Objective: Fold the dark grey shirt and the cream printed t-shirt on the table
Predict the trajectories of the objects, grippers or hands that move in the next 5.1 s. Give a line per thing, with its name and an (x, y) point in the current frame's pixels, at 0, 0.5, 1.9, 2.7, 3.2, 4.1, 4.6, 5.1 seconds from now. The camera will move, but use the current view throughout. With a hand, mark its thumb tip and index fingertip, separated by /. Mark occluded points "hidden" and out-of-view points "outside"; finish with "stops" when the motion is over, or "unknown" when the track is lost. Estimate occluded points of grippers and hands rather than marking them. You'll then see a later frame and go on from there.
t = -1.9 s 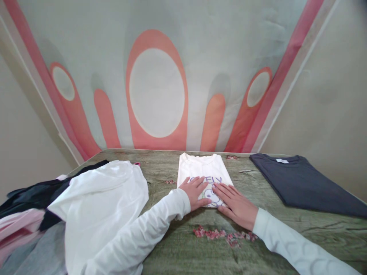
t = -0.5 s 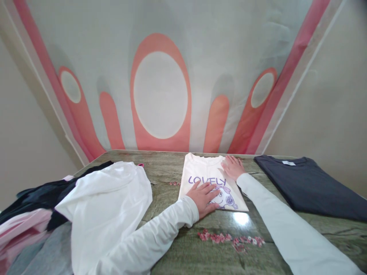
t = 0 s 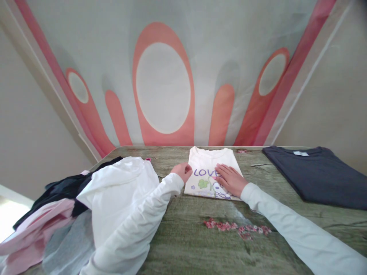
left hand: (192, 173)/(192, 173) (191, 184)/(187, 179) (199, 183)/(201, 173) (211, 204)/(210, 183) (215, 214)/(212, 189) (211, 168)/(210, 158) (194, 157)/(188, 150) (213, 179)/(209, 167)
right hand: (216, 179)/(215, 170) (217, 179)/(215, 170) (216, 179)/(215, 170) (230, 209)/(224, 187) (247, 217)/(241, 194) (219, 170)/(218, 160) (219, 169)/(218, 160) (227, 173)/(226, 163)

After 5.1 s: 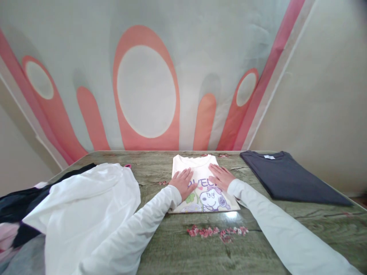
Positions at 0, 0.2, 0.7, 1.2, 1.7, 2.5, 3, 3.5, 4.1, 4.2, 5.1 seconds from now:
cream printed t-shirt: (199, 181) (199, 181) (199, 181) (199, 181) (199, 181) (199, 181) (199, 181) (199, 181) (199, 181) (199, 180) (223, 177)
right hand: (210, 178)/(209, 168) (221, 168)/(222, 162) (213, 164)/(214, 158) (219, 169)/(215, 161) (218, 171)/(217, 163) (204, 199)/(199, 183) (205, 198)/(200, 181) (218, 201)/(214, 182) (232, 189)/(233, 179) (230, 190)/(232, 181) (253, 175)/(248, 171)

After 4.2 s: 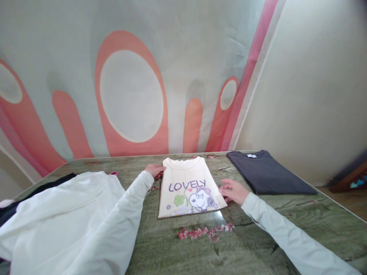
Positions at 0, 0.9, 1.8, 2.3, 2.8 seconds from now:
cream printed t-shirt: (188, 183) (211, 178) (265, 168) (269, 168) (261, 171)
left hand: (169, 168)/(165, 169) (194, 164)/(193, 157) (246, 167)/(237, 159) (253, 181)/(254, 174) (203, 230)/(207, 220)
right hand: (218, 191)/(220, 182) (237, 175)/(233, 172) (300, 177)/(300, 176) unknown

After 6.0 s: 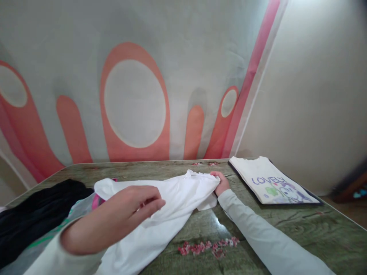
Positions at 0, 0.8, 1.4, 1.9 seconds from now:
plain white shirt: (156, 218) (161, 210) (154, 208) (157, 217)
left hand: (148, 213)/(150, 211) (156, 172)/(152, 174) (137, 164)/(134, 162) (152, 205)/(151, 206)

